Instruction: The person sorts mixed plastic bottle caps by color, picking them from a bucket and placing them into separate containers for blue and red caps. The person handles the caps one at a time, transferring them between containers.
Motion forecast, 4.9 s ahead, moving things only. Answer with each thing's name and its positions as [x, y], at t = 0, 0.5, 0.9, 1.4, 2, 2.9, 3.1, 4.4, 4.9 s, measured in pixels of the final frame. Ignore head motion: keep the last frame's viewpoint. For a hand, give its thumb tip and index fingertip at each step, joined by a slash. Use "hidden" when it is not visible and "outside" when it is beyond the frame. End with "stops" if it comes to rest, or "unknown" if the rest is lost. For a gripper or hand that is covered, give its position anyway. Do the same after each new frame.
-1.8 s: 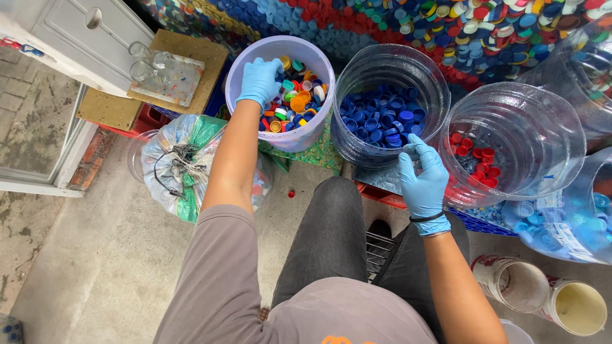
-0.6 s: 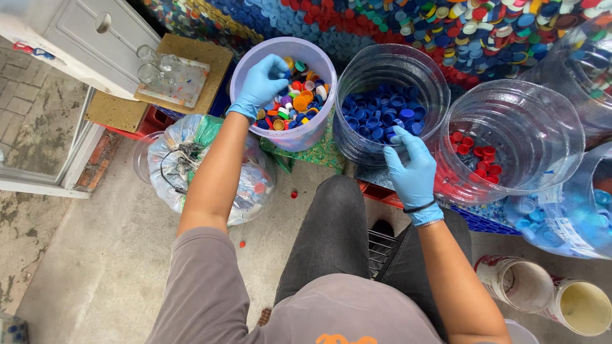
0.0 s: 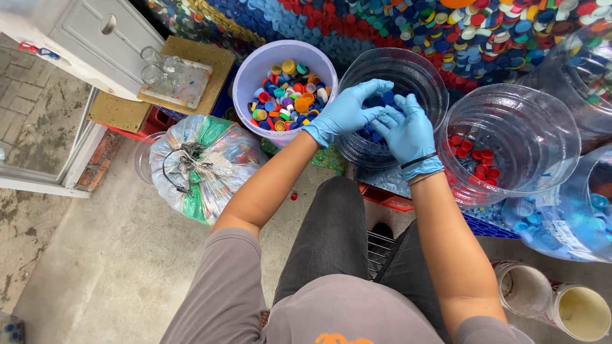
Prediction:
blue bottle cap: hidden hidden hidden hidden [277, 82] [365, 97] [381, 117] hidden hidden
left hand: [383, 109]/[391, 88] [280, 68]/[282, 59] [276, 91]/[272, 87] [281, 97]/[280, 84] [281, 87]/[279, 77] [369, 108]/[370, 88] [382, 124]/[387, 109] [281, 99]/[270, 103] [286, 108]/[281, 108]
right hand: [411, 93]/[398, 95] [438, 100]/[428, 92] [425, 137]/[419, 121] [422, 161]/[418, 146] [419, 172]/[416, 158] [411, 165]/[416, 148] [385, 148]/[391, 134] [470, 184]/[480, 168] [415, 160]/[420, 143]

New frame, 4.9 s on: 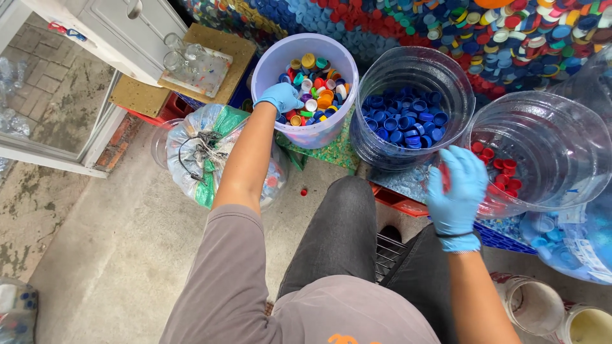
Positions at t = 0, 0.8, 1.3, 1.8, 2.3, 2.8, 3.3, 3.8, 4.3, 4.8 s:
dark blue bottle cap: hidden [327, 91] [437, 100] hidden hidden hidden hidden hidden hidden hidden
blue bottle cap: hidden hidden hidden [339, 105] [410, 99] hidden hidden hidden hidden hidden
left hand: [303, 104]/[298, 103] [309, 92]/[313, 84] [282, 115]/[282, 111] [344, 105]/[342, 97] [301, 97]/[300, 99] [285, 109]/[285, 105] [283, 108]/[284, 104] [285, 95]/[286, 88] [288, 109]/[292, 109] [287, 100]/[288, 94]
right hand: [434, 167]/[441, 150] [325, 92]/[321, 84] [440, 107]/[432, 89] [357, 124]/[363, 89] [405, 114]/[409, 87] [427, 125]/[436, 104] [419, 125]/[427, 104] [409, 124]/[418, 102] stops

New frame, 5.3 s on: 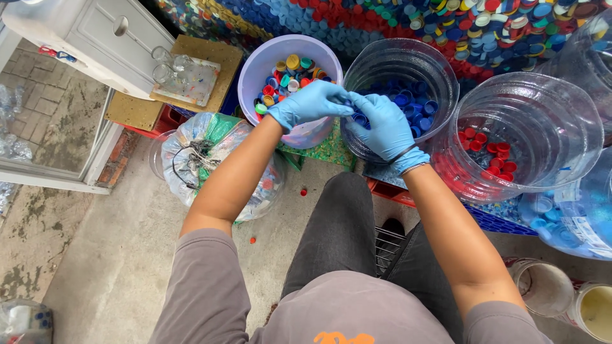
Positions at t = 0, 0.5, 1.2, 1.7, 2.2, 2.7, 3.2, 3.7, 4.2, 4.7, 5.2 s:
blue bottle cap: hidden hidden hidden hidden [293, 84] [364, 107] hidden hidden hidden hidden hidden
blue bottle cap: hidden hidden hidden hidden hidden hidden hidden hidden [327, 89] [375, 105] [388, 107]
left hand: [352, 113]/[352, 104] [282, 93]/[285, 92] [272, 102]/[271, 100] [275, 112]/[274, 105] [298, 92]/[297, 75] [366, 109]/[368, 90] [261, 104]/[260, 102] [265, 100]/[266, 89] [329, 89]/[327, 96] [345, 101]/[348, 99] [269, 116]/[267, 107]
right hand: [351, 122]/[351, 94] [395, 104]/[406, 74] [403, 113]/[408, 93] [407, 113]/[412, 93] [393, 116]/[400, 94] [359, 118]/[369, 93] [400, 107]/[409, 85] [400, 114]/[405, 94] [367, 121]/[376, 93] [373, 113]/[378, 89] [403, 118]/[408, 98]

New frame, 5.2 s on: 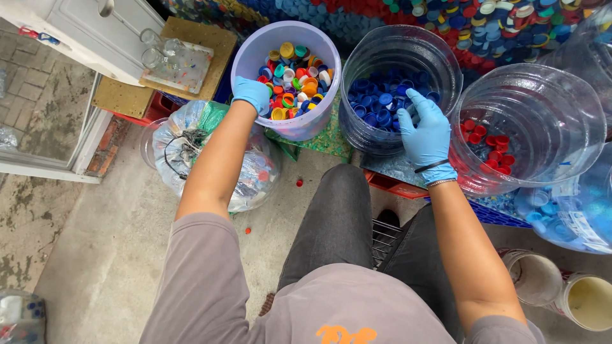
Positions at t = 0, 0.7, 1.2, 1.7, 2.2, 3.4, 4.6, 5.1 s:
left hand: [263, 105]/[261, 96] [279, 91]/[277, 95] [268, 99]/[266, 90] [265, 102]/[268, 88] [268, 108]/[267, 96] [376, 87]/[378, 81] [304, 114]/[306, 103] [307, 91]/[308, 68]
right hand: [401, 111]/[407, 90] [403, 110]/[407, 91] [401, 111]/[405, 91] [400, 112]/[403, 91] [402, 111]/[406, 92] [365, 102]/[378, 61] [409, 112]/[416, 88] [391, 114]/[399, 88]

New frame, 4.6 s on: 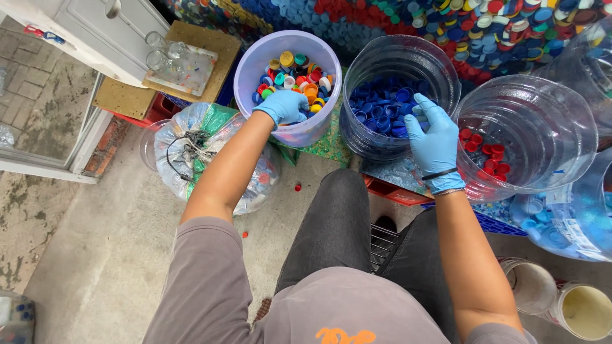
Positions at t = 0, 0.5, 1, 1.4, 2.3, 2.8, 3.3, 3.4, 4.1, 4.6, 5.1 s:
blue bottle cap: hidden [307, 85] [376, 107] hidden hidden hidden hidden hidden hidden hidden hidden
blue bottle cap: hidden hidden hidden hidden hidden hidden [375, 116] [387, 108] hidden hidden hidden
left hand: [306, 118]/[308, 108] [310, 95]/[312, 73] [369, 109]/[383, 77] [315, 115]/[316, 108] [268, 102]/[263, 92] [320, 102]/[317, 86] [373, 114]/[380, 83] [354, 91]/[359, 74] [317, 100]/[319, 91] [315, 101]/[316, 94] [320, 99]/[318, 89]
right hand: [409, 118]/[416, 94] [392, 119]/[400, 94] [373, 120]/[370, 95] [417, 100]/[428, 69] [395, 116]/[400, 92] [383, 123]/[389, 95] [364, 125]/[365, 100] [378, 121]/[378, 91] [406, 120]/[411, 94] stops

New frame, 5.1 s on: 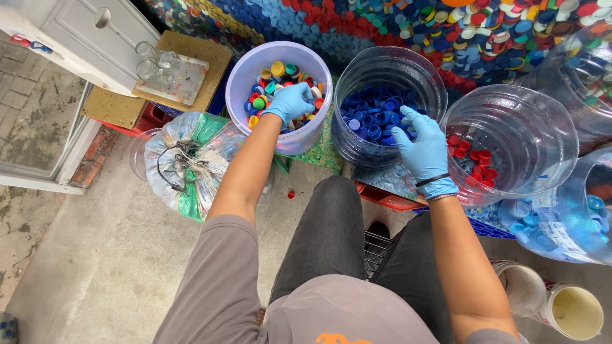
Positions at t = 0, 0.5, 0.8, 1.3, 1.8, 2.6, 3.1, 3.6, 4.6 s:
blue bottle cap: hidden [321, 92] [366, 105] hidden hidden hidden hidden hidden hidden
left hand: [311, 107]/[310, 97] [325, 101]/[323, 88] [369, 113]/[366, 88] [310, 103]/[316, 95] [307, 100]/[308, 97] [317, 109]/[319, 103] [307, 124]/[308, 120] [341, 114]/[344, 100] [262, 99]/[259, 93]
right hand: [395, 129]/[401, 106] [358, 126]/[362, 98] [358, 110]/[363, 88] [411, 110]/[421, 83] [406, 124]/[415, 101] [361, 116]/[363, 90] [392, 122]/[395, 98] [336, 128]/[338, 95] [407, 123]/[414, 102]

